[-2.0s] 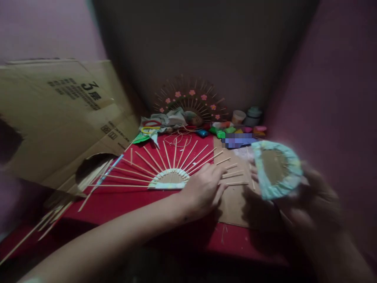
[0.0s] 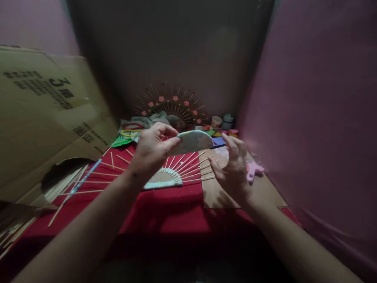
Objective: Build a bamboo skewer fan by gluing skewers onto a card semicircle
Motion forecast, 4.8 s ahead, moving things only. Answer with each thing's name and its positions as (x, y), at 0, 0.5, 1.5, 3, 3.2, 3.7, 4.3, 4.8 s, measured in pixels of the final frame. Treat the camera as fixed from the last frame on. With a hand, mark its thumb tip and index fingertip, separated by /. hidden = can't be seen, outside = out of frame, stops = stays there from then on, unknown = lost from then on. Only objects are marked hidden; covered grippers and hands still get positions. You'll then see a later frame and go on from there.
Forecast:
pale blue covered card semicircle: (193, 141) (173, 162) (158, 178) (157, 180) (158, 180) (161, 180) (161, 180) (153, 181)
left hand: (180, 139)/(178, 138) (175, 154)/(173, 155) (127, 180)/(129, 175) (141, 189)/(141, 190) (141, 190)/(139, 191) (141, 189)/(143, 186) (141, 191)/(143, 188) (136, 192)/(139, 189)
right hand: (212, 157)/(219, 136) (186, 169)/(181, 148) (170, 184)/(162, 164) (170, 186)/(159, 165) (169, 187)/(159, 167) (183, 183)/(174, 178) (182, 182)/(174, 180) (160, 189)/(153, 172)

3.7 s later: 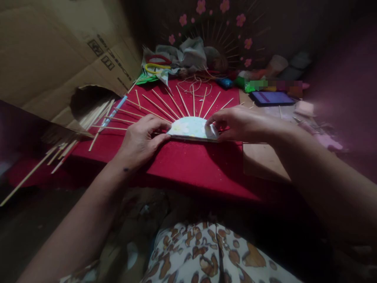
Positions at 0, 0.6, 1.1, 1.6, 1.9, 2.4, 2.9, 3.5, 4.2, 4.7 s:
pale blue covered card semicircle: (193, 129) (193, 129) (183, 128) (182, 130) (182, 129) (189, 129) (189, 128) (190, 127) (190, 124) (189, 123)
left hand: (170, 134)/(172, 131) (170, 136)/(172, 134) (164, 136)/(167, 134) (166, 133)/(165, 139) (167, 134)/(163, 135) (180, 134)/(181, 123) (181, 136)/(185, 116) (182, 136)/(186, 118) (199, 161)/(192, 131) (201, 157)/(193, 124)
right hand: (219, 138)/(207, 130) (218, 137)/(206, 133) (191, 139)/(183, 118) (190, 140)/(181, 123) (189, 141)/(180, 120) (195, 138)/(192, 128) (194, 139)/(192, 122) (196, 132)/(192, 117) (191, 154)/(192, 128) (193, 151)/(192, 130)

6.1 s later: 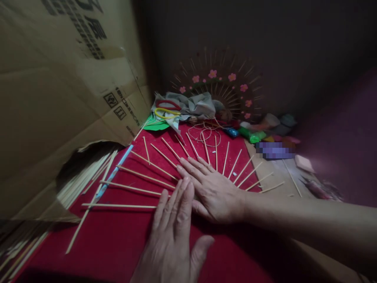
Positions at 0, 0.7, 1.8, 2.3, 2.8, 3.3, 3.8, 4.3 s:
pale blue covered card semicircle: (198, 198) (218, 202) (207, 197) (207, 196) (209, 195) (206, 194) stops
left hand: (200, 227)/(193, 187) (198, 183)/(196, 154) (205, 165)/(203, 154) (206, 165)/(204, 158) (209, 159)/(206, 152) (210, 164)/(210, 155) (207, 164)/(209, 152) (206, 163)/(206, 151)
right hand: (183, 206)/(177, 169) (221, 167)/(211, 153) (208, 168)/(203, 161) (210, 168)/(204, 162) (216, 161)/(210, 157) (213, 162)/(208, 154) stops

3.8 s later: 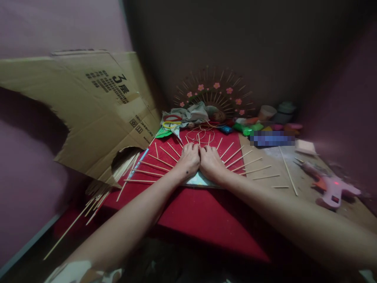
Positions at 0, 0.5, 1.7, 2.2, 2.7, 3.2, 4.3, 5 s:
pale blue covered card semicircle: (199, 178) (198, 179) (198, 178) (198, 177) (197, 179) (197, 173) (207, 175) (207, 175)
left hand: (200, 157)/(201, 148) (199, 156)/(200, 148) (199, 151)/(198, 147) (194, 159)/(196, 155) (196, 163)/(195, 157) (187, 156)/(191, 148) (198, 155)/(192, 157) (196, 151)/(193, 154)
right hand: (200, 156)/(199, 151) (201, 155)/(200, 151) (201, 154)/(201, 149) (200, 154)/(199, 153) (199, 159)/(195, 158) (205, 158)/(200, 150) (228, 149)/(233, 158) (240, 146)/(242, 150)

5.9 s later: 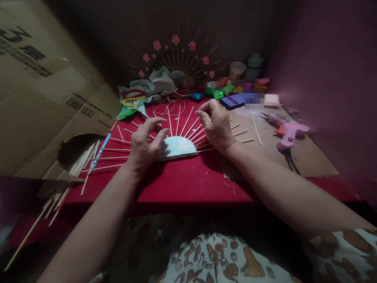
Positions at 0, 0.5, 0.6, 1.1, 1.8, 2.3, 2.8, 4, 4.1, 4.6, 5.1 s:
pale blue covered card semicircle: (177, 147) (188, 149) (189, 148) (171, 150) (178, 147) (178, 147) (177, 148) (163, 148) (163, 148) (162, 145) (163, 145)
bamboo skewer fan on card base: (176, 135) (176, 135) (176, 135) (176, 135) (176, 135) (176, 135) (176, 135) (176, 135) (166, 138) (163, 137) (165, 139)
loose bamboo skewer: (255, 127) (255, 127) (255, 127) (255, 127) (255, 127) hidden hidden (175, 94) (174, 103) (182, 102) (180, 97)
left hand: (167, 131)/(166, 122) (194, 155)/(193, 142) (194, 154)/(193, 142) (192, 151)/(192, 145) (172, 133)/(173, 128) (169, 134)/(167, 139) (169, 135)/(168, 139) (159, 121)/(159, 127) (154, 117)/(154, 123) (167, 106)/(167, 109) (164, 97)/(165, 97)
right hand: (197, 110)/(202, 114) (196, 109)/(202, 120) (195, 110)/(201, 121) (192, 111)/(195, 121) (189, 121)/(191, 122) unknown

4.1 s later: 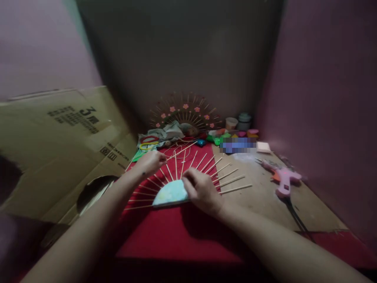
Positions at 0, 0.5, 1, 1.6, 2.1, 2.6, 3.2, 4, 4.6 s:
pale blue covered card semicircle: (173, 193) (171, 189) (172, 189) (169, 194) (168, 196) (168, 169) (224, 138) (207, 159) (211, 157)
bamboo skewer fan on card base: (174, 179) (173, 176) (174, 178) (173, 179) (173, 177) (167, 151) (220, 117) (205, 139) (208, 138)
loose bamboo skewer: (183, 150) (189, 147) (187, 142) (175, 148) hidden hidden hidden hidden hidden
left hand: (166, 162)/(165, 166) (176, 150)/(176, 152) (174, 143)/(175, 142) (156, 145)/(152, 151) (126, 166)/(125, 175) outside (161, 182)/(144, 165) (192, 157)/(189, 153) (162, 156)/(164, 161)
right hand: (184, 179)/(184, 183) (184, 188)/(182, 193) (181, 186)/(182, 190) (175, 199)/(172, 183) (181, 205)/(166, 186) (188, 181)/(166, 150) (226, 147)/(221, 127) (201, 163)/(199, 147) (206, 159)/(207, 145)

